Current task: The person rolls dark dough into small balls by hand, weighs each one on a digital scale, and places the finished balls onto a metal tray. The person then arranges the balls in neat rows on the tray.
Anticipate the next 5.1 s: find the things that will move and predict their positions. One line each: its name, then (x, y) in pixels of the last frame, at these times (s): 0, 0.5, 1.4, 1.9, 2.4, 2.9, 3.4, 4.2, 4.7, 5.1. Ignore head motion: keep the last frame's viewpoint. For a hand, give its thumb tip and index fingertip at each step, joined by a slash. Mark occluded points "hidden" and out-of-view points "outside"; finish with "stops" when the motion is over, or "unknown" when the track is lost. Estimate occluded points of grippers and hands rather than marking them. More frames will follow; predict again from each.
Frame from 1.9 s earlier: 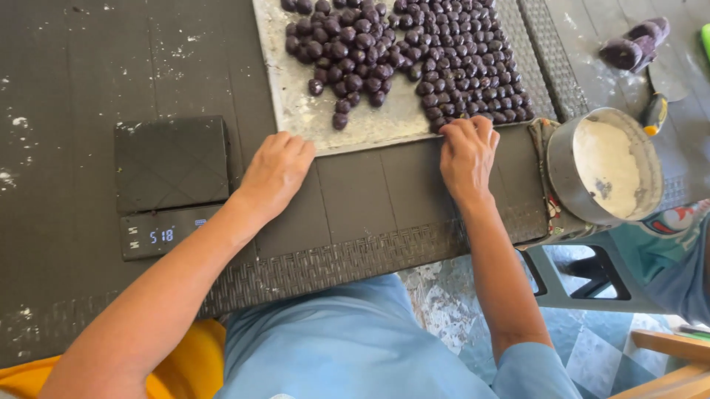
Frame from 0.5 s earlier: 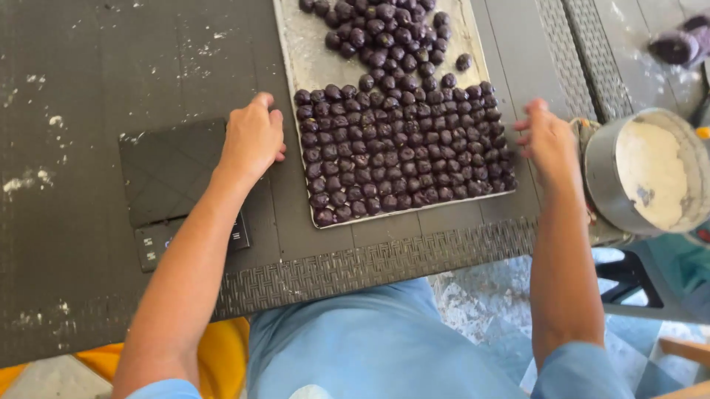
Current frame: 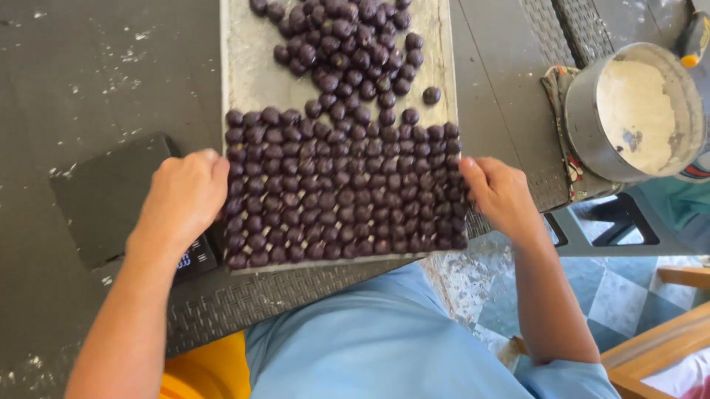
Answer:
metal baking tray: (342, 122) (339, 143) stops
dark purple dough ball: (432, 95) (436, 120) hidden hidden hidden hidden hidden hidden hidden hidden
dark purple dough ball: (414, 41) (414, 41) (414, 41) (414, 41) (414, 41) (414, 41) (418, 59) (450, 119) (450, 119) hidden
dark purple dough ball: (415, 58) (415, 58) (415, 58) (415, 58) (415, 58) (415, 58) (418, 73) (432, 120) (432, 120) hidden
left hand: (221, 156)/(211, 183) (416, 138)/(410, 130) (362, 137)/(363, 116) (406, 133)/(403, 134) (349, 119)/(355, 116) (369, 128)/(370, 131) (392, 101)/(398, 100) (406, 85)/(411, 81) (416, 88)/(411, 77) (394, 122)/(393, 125)
right hand: (467, 159)/(467, 180) (438, 120)/(440, 110) (399, 123)/(404, 113) (418, 133)/(420, 129) (388, 115)/(391, 114) (390, 138)/(392, 132) (432, 70)/(426, 48) (459, 90)/(455, 86) (423, 79)/(422, 59) (419, 112)/(423, 110)

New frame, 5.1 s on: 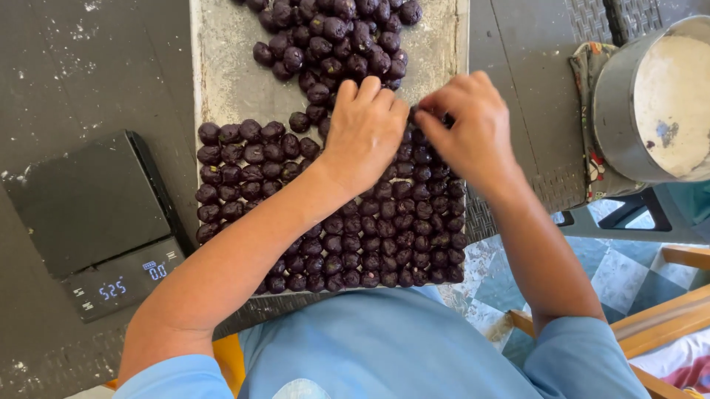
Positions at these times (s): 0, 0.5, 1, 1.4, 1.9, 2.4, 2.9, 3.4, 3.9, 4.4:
round metal tin of flour: (666, 102) (666, 102) (666, 102) (666, 102) (666, 102) (666, 102) (666, 102) (666, 102) (660, 109) (553, 117)
dark purple dough ball: hidden hidden hidden hidden hidden (388, 44) (393, 35) (454, 77) (446, 79) (446, 79)
left hand: (392, 117)/(390, 121) (387, 54)/(379, 53) (440, 94)/(436, 97) (380, 55)/(373, 42) (372, 82)/(372, 88) (391, 78)/(386, 91) (379, 64)/(381, 73) (423, 62)/(429, 62) (443, 214)/(462, 213) (455, 359)/(453, 361)
right hand: (421, 107)/(426, 104) (402, 66)/(408, 59) (459, 93)/(470, 98) (414, 62)/(402, 38) (397, 77)/(406, 67) (408, 104)/(413, 96) (402, 43)/(393, 28) (453, 77)/(454, 68) (603, 179)/(649, 160) (554, 224)/(581, 225)

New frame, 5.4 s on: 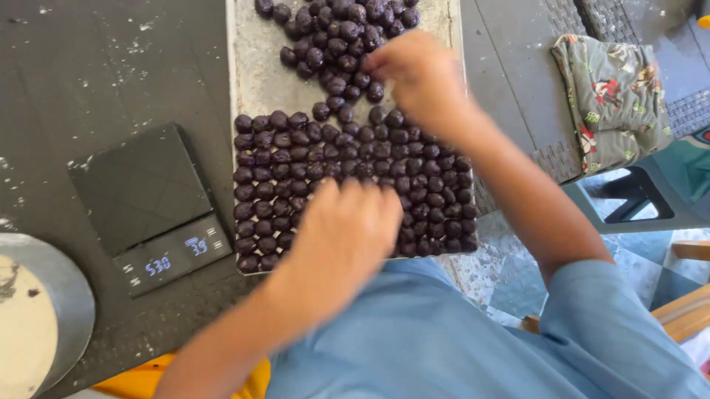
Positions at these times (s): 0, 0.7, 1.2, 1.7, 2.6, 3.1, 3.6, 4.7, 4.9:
left hand: (378, 212)/(386, 213) (404, 6)/(403, 13) (407, 25)/(411, 19) outside (402, 63)/(411, 68) (386, 13)/(396, 11) (411, 32)/(407, 22) (395, 63)/(385, 72) (403, 63)/(402, 55)
right hand: (384, 79)/(377, 90) (424, 25)/outside (424, 63)/(428, 53) unknown

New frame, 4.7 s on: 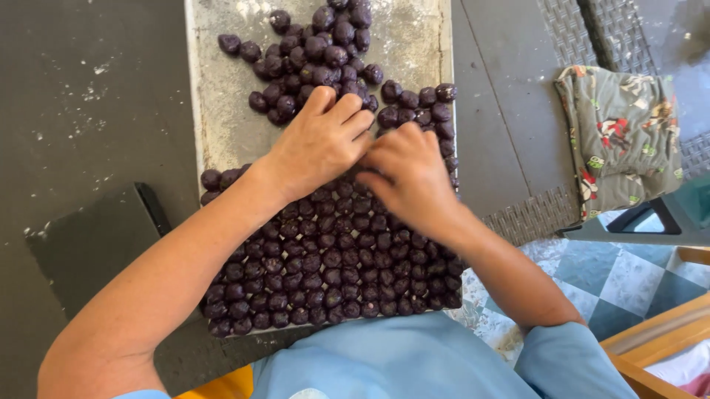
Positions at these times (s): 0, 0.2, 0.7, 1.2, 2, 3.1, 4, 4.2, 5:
left hand: (371, 129)/(360, 136) (381, 124)/(379, 117) (392, 77)/(400, 64) (410, 84)/(396, 92) (335, 107)/(348, 89) (396, 81)/(383, 65) (354, 76)/(368, 69) (378, 135)/(376, 136) (397, 80)/(393, 67)
right hand: (359, 168)/(375, 163) (443, 86)/(451, 79) (450, 80)/(459, 73) (444, 79)/(446, 72) (370, 119)/(371, 132) (436, 73)/(432, 75) (391, 111)/(385, 99) (453, 66)/(449, 47) (439, 79)/(432, 65)

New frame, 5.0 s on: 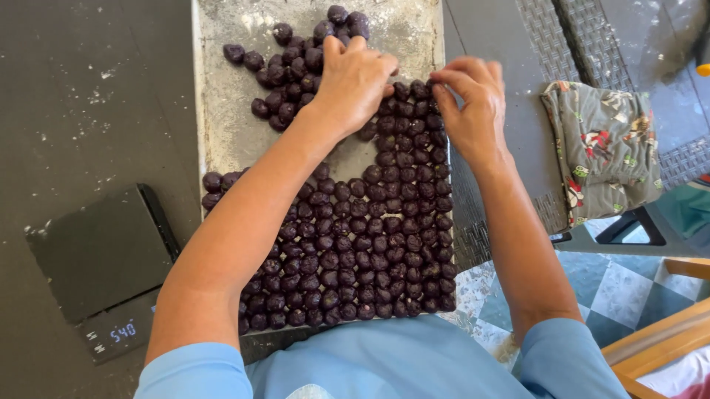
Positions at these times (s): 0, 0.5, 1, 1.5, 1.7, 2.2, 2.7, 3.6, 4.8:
dark purple dough ball: hidden (354, 105) (433, 63) (427, 68) (427, 68) hidden hidden hidden hidden
dark purple dough ball: hidden hidden hidden hidden hidden (388, 75) (413, 45) hidden hidden
left hand: (392, 93)/(388, 80) (360, 84)/(357, 74) (386, 67)/(385, 57) (383, 54)/(389, 52) (335, 52)/(341, 61) (352, 91)/(344, 92) (355, 86)/(358, 91) (324, 98)/(329, 107) (266, 206)/(291, 201)
right hand: (431, 91)/(425, 79) (358, 146)/(375, 128) (438, 64)/(445, 61) (424, 61)/(424, 48) (361, 98)/(362, 69) (392, 67)/(392, 62) (413, 46)/(419, 28) (370, 119)/(366, 104) (334, 191)/(331, 183)

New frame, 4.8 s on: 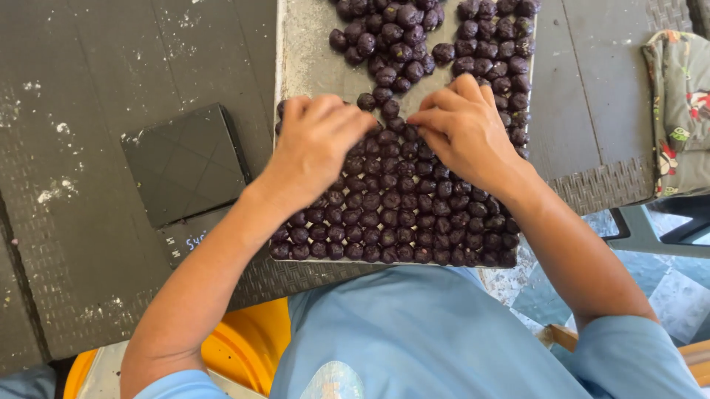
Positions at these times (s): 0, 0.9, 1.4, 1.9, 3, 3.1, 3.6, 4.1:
dark purple dough ball: hidden hidden hidden hidden hidden hidden (402, 101) (442, 100)
left hand: (346, 125)/(373, 120) (382, 139)/(378, 123) (395, 129)/(384, 116) (345, 87)/(347, 84) (388, 125)/(385, 115) (384, 126)/(385, 122) (390, 121)/(388, 116) (405, 87)/(410, 83)
right hand: (412, 120)/(409, 112) (413, 103)/(419, 105) (410, 141)/(419, 121) (398, 125)/(403, 111) (403, 126)/(400, 111) (404, 128)/(398, 124) (400, 114)/(416, 118) (442, 101)/(452, 94)

